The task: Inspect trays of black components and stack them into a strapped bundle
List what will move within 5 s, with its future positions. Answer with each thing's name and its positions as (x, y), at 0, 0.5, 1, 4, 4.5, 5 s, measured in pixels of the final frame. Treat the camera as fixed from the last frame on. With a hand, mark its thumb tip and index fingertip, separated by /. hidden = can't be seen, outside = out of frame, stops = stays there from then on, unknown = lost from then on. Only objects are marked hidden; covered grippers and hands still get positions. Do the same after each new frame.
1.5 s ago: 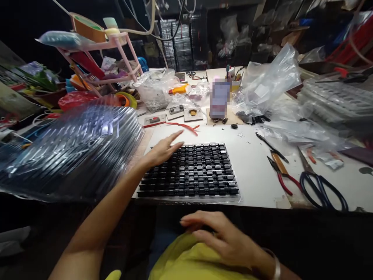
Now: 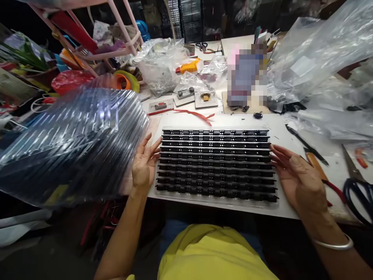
clear ribbed plastic tray: (79, 140) (79, 140) (79, 140) (134, 135) (206, 156) (210, 157)
left hand: (149, 146)/(151, 135) (148, 144)/(150, 134) (148, 143)/(150, 134) (151, 168)/(136, 146) (151, 161)/(151, 150) (165, 152)/(163, 141)
right hand: (290, 156)/(279, 147) (297, 158)/(283, 147) (298, 159)/(280, 148) (238, 191)/(230, 180) (269, 166)/(261, 148) (267, 161)/(262, 148)

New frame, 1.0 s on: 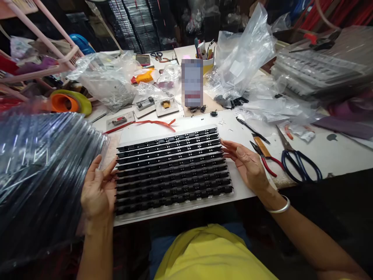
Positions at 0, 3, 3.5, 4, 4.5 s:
clear ribbed plastic tray: (41, 179) (75, 163) (173, 162) (179, 163) (181, 165)
left hand: (99, 168)/(102, 157) (99, 198)/(79, 176) (107, 187)/(108, 174) (123, 173)/(123, 160) (149, 165)/(147, 151)
right hand: (237, 148)/(225, 142) (167, 200)/(170, 189) (216, 161)/(214, 145) (221, 155)/(218, 144) (203, 158)/(194, 147)

